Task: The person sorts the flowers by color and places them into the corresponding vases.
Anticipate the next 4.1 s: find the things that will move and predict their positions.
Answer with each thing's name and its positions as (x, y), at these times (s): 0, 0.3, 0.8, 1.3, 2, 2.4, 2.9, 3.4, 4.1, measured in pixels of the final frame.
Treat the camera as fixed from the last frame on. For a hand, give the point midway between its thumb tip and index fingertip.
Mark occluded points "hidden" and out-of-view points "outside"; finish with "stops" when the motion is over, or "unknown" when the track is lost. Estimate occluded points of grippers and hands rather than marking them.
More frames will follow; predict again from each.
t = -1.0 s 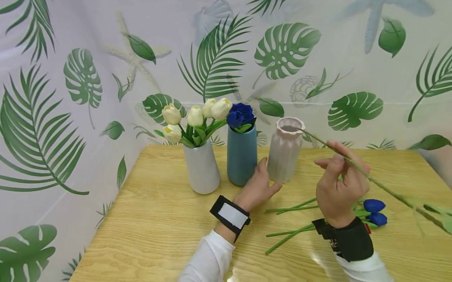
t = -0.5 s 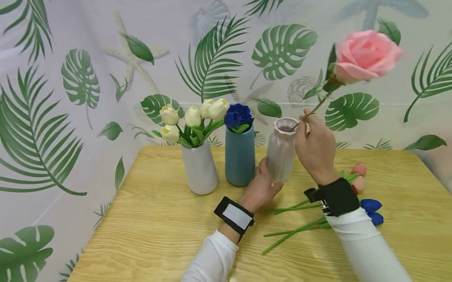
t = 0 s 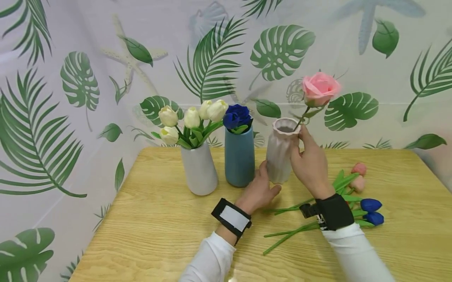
pale pink tulip: (341, 190) (341, 190) (341, 190) (330, 198) (329, 194) (330, 189) (329, 192) (326, 187) (330, 180)
left hand: (275, 169) (276, 170) (279, 170) (273, 168) (268, 165) (268, 162) (268, 166) (268, 169) (268, 170)
right hand: (299, 132) (295, 145) (295, 185) (293, 209) (288, 191) (295, 177) (304, 182) (296, 177) (298, 175)

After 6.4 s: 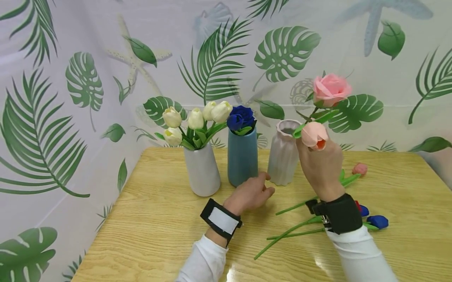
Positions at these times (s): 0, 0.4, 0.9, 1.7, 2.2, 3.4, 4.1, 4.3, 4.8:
pale pink tulip: (307, 131) (291, 123) (281, 123) stops
deep pink tulip: (345, 181) (345, 181) (345, 181) (334, 189) (345, 195) (349, 192) (342, 190) (340, 189) (353, 185)
left hand: (275, 180) (275, 182) (275, 183) (274, 184) (271, 179) (274, 182) (277, 171) (278, 168) (283, 159)
right hand: (304, 138) (296, 131) (300, 155) (302, 205) (304, 182) (328, 182) (324, 181) (321, 179) (322, 174)

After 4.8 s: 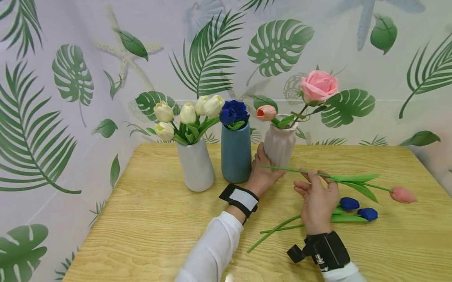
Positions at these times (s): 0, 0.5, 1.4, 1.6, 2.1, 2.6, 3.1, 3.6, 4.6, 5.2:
deep pink tulip: (342, 179) (359, 192) (346, 198) (353, 176) (310, 93) (312, 97) (314, 102) (302, 110) stops
left hand: (276, 154) (278, 154) (277, 155) (278, 155) (277, 155) (277, 155) (276, 155) (276, 155) (252, 170) (243, 171)
right hand: (314, 169) (315, 167) (317, 157) (312, 142) (296, 119) unknown

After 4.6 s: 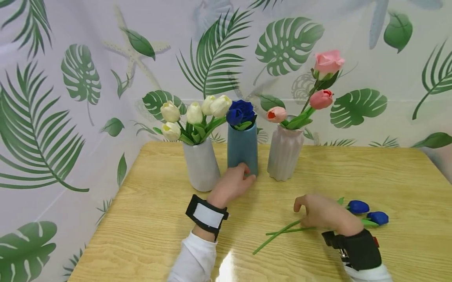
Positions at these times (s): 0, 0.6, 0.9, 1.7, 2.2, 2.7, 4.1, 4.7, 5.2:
blue tulip: (311, 217) (313, 215) (310, 208) (300, 187) (295, 187) (295, 187) (323, 214) (317, 194) (323, 159)
left hand: (258, 171) (249, 171) (248, 172) (244, 171) (241, 169) (241, 155) stops
right hand: (297, 213) (299, 213) (293, 202) (290, 184) (287, 182) (284, 178) (295, 171) (283, 153) (275, 134)

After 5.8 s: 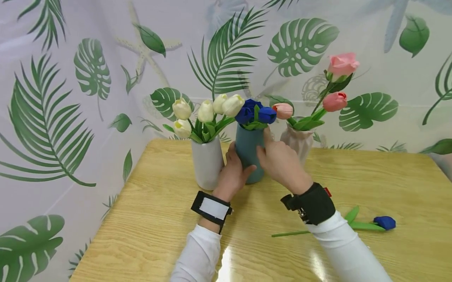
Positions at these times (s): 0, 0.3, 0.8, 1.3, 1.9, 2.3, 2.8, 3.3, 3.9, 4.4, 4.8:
blue tulip: (350, 226) (350, 226) (350, 226) (350, 226) (340, 224) (343, 225) (333, 215) (324, 217) (314, 212) (304, 196) (306, 198)
right hand: (265, 138) (265, 159) (278, 195) (296, 219) (307, 223) (306, 224) (296, 205) (285, 207) (279, 204) (280, 189) (282, 191)

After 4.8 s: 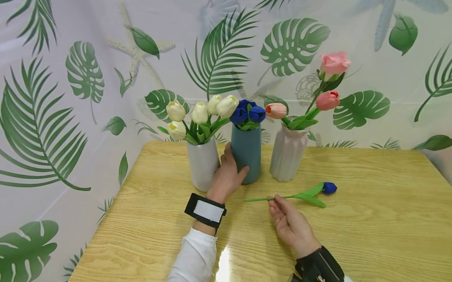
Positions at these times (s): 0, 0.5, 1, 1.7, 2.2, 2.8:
blue tulip: (298, 196) (299, 189) (328, 182) (365, 206) (379, 195) (334, 129)
right hand: (278, 190) (282, 184) (287, 181) (303, 179) (317, 156) (284, 123)

